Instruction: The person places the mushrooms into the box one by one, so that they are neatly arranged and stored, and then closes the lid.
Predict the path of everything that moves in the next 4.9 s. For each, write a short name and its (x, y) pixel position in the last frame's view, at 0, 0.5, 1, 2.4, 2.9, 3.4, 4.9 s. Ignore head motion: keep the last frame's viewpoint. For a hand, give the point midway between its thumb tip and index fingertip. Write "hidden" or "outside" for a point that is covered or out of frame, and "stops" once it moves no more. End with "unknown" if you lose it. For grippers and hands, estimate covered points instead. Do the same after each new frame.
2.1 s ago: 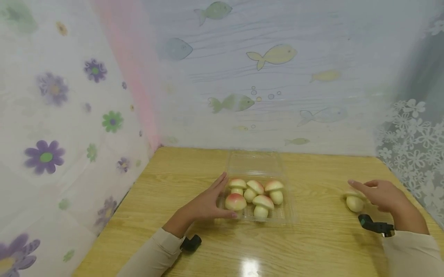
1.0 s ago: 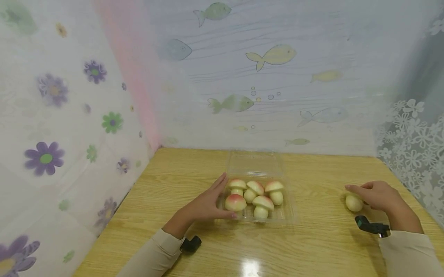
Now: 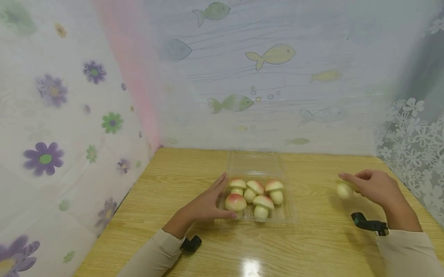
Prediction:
toy mushroom with pink cap: (345, 187) (336, 184) (322, 183) (285, 193) (280, 199) (279, 202) (274, 208)
right hand: (345, 177) (335, 174) (321, 175) (284, 189) (277, 194) (275, 196) (273, 203)

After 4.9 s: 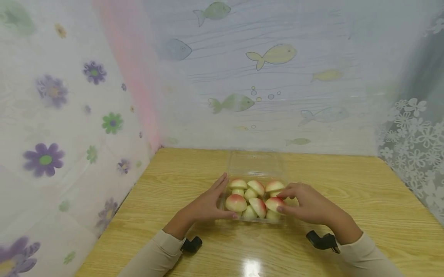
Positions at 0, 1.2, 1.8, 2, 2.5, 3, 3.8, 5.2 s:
right hand: (273, 203) (276, 199) (284, 177) (284, 173) (282, 171) (283, 172) (283, 171) (283, 176)

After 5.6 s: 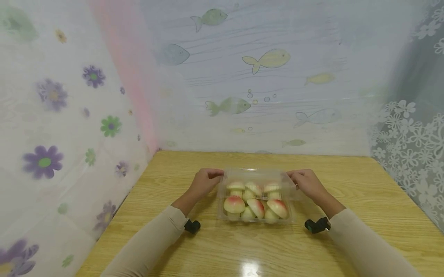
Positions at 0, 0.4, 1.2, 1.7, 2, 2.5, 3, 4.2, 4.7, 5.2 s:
left hand: (222, 175) (222, 176) (219, 186) (219, 200) (220, 207) (220, 220) stops
right hand: (285, 175) (284, 176) (285, 186) (289, 198) (289, 203) (291, 224) stops

